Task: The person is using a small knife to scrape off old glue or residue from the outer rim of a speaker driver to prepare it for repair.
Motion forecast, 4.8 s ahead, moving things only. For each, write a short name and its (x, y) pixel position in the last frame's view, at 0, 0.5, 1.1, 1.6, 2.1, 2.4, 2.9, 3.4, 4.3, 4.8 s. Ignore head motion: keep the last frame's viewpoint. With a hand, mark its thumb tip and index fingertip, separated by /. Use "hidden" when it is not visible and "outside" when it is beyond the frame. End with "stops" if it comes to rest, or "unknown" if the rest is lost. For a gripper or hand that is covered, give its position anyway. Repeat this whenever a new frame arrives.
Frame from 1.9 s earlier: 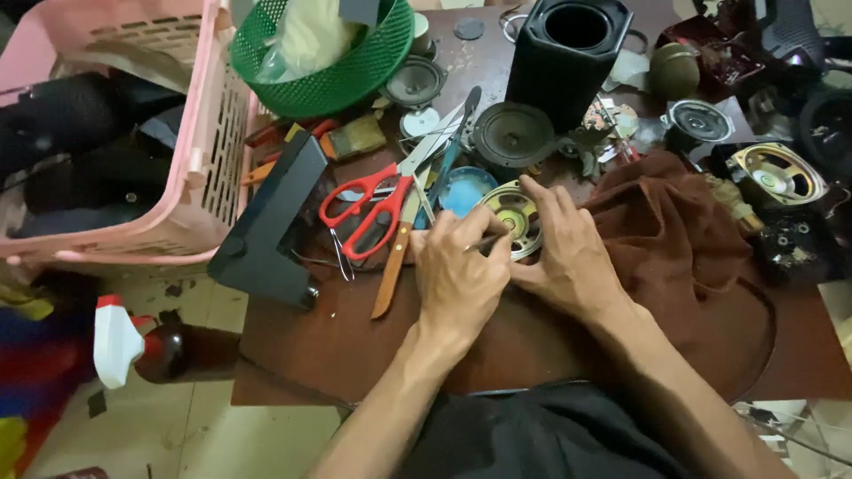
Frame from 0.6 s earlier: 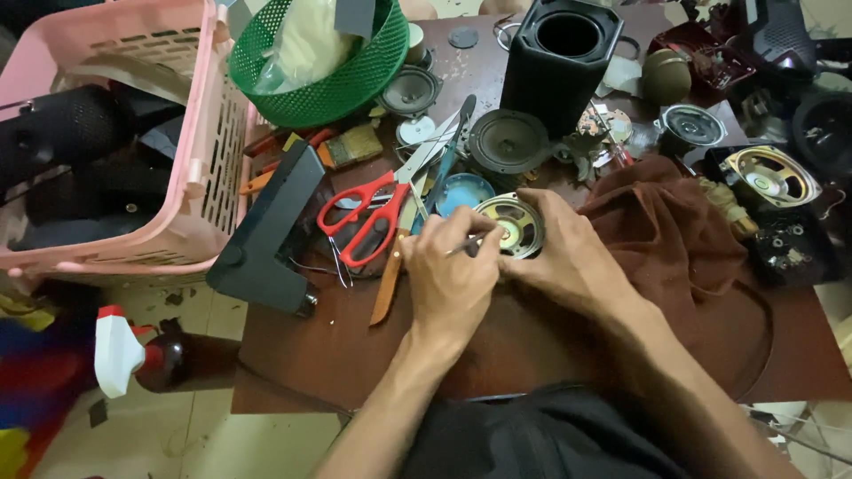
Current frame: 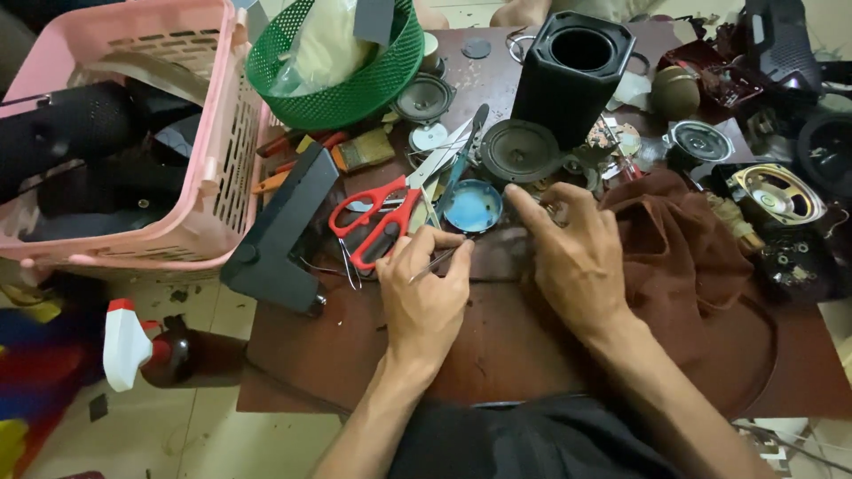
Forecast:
small brass-colored speaker frame: (549, 216) (541, 228) (539, 234) (555, 217) (534, 221) (535, 220) (541, 221) (538, 220) (539, 219) (551, 215)
wooden-handled knife: (409, 263) (409, 263) (409, 263) (409, 263) (409, 263) (409, 263) (408, 232) (405, 232) (437, 227) (505, 280)
thin metal pick tool: (437, 262) (453, 267) (490, 260) (471, 256) (500, 276) stops
left hand: (472, 247)/(464, 246) (484, 253)/(474, 252) (521, 237)/(518, 239) (519, 263)/(498, 232) (433, 278)/(418, 258) (421, 293)/(409, 267) (424, 289)/(413, 270) (419, 273)/(403, 258) (439, 287)/(439, 270) (424, 228)/(475, 230)
right hand: (541, 224)/(514, 188) (557, 218)/(528, 187) (571, 212)/(552, 189) (581, 231)/(608, 195) (538, 246)/(575, 182) (546, 236)/(577, 187) (533, 236)/(554, 203) (535, 237)/(549, 211) (518, 251)/(532, 214) (526, 254)/(509, 225)

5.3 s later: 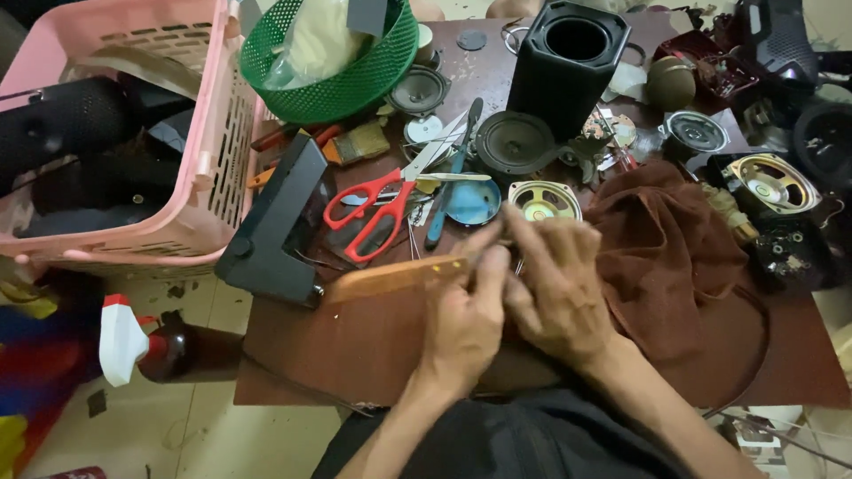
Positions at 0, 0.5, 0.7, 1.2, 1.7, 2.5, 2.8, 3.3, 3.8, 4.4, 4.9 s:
small brass-colored speaker frame: (543, 206) (544, 220) (576, 201) (569, 212) (519, 236) (516, 240) stops
wooden-handled knife: (433, 270) (399, 236) (504, 192) (517, 200) (373, 205) (435, 225) (431, 230) (417, 230) (409, 229) (420, 254) (423, 258)
left hand: (517, 247)/(525, 242) (491, 227)/(486, 214) (472, 265)/(502, 252) (485, 251)/(498, 240) (427, 204)/(467, 204) (490, 241)/(493, 236) (487, 244)/(495, 240) (480, 241)/(492, 239) (477, 242)/(486, 247) (484, 240)/(495, 243) (485, 246)/(492, 247)
right hand: (506, 274)/(509, 211) (524, 253)/(551, 180) (543, 224)/(607, 161) (529, 242)/(592, 170) (500, 276)/(533, 187) (502, 284)/(516, 192) (500, 282)/(512, 191) stops

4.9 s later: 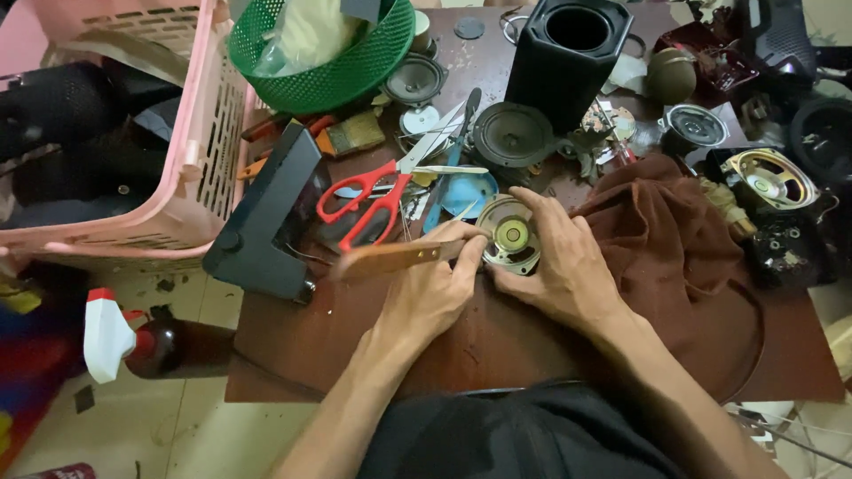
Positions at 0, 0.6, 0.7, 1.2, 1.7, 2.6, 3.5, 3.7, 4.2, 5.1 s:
wooden-handled knife: (419, 253) (413, 221) (416, 233) (410, 213) (405, 214) (408, 230) (406, 201) (408, 213) (409, 198) (404, 195)
left hand: (483, 241)/(490, 242) (481, 231)/(489, 231) (483, 235)/(491, 239) (479, 232)/(487, 238) (477, 225)/(483, 232) (483, 235)/(487, 242) (477, 228)/(483, 240) stops

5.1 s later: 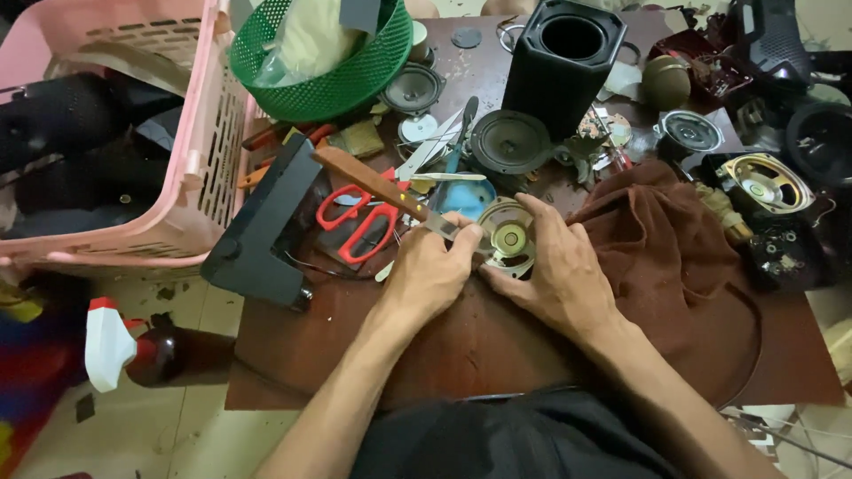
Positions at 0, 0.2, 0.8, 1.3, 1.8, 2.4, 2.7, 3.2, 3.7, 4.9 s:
wooden-handled knife: (403, 202) (407, 210) (412, 213) (405, 194) (437, 237) (430, 252) (412, 251) (420, 255) (426, 253) (429, 206)
left hand: (478, 229)/(481, 239) (479, 234)/(485, 246) (478, 230)/(486, 243) (472, 224)/(477, 236) (486, 243)/(489, 243) (483, 246)/(488, 246) (488, 242)/(494, 235) stops

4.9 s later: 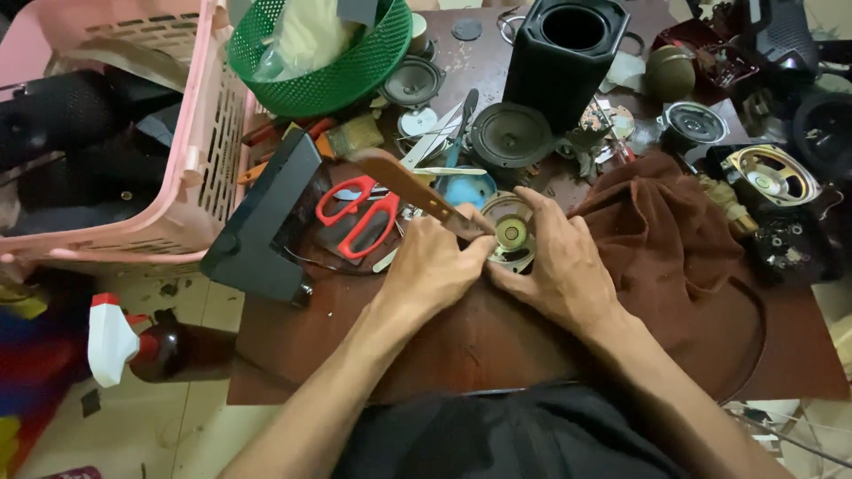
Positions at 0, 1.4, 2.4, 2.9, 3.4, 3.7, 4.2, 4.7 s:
wooden-handled knife: (429, 200) (440, 203) (444, 226) (453, 242) (443, 256) (443, 254) (435, 260) (422, 251)
right hand: (492, 271)/(518, 187) (497, 275)/(520, 187) (502, 276)/(523, 188) (499, 275)/(522, 187) (498, 272)/(523, 191) (497, 273)/(523, 191) (486, 284)/(514, 181) (486, 275)/(512, 169)

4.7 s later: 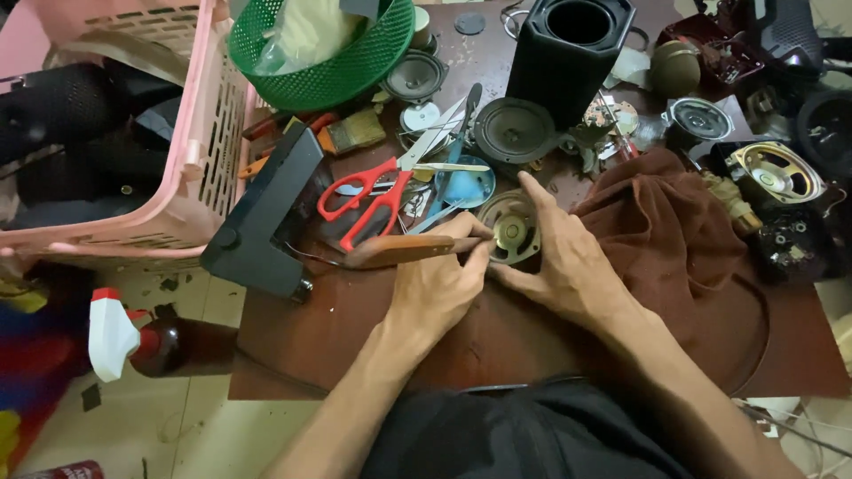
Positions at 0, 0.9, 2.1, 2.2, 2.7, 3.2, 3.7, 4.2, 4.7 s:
wooden-handled knife: (423, 247) (414, 228) (414, 233) (408, 223) (419, 237) (423, 242) (419, 243) (413, 235) (420, 243)

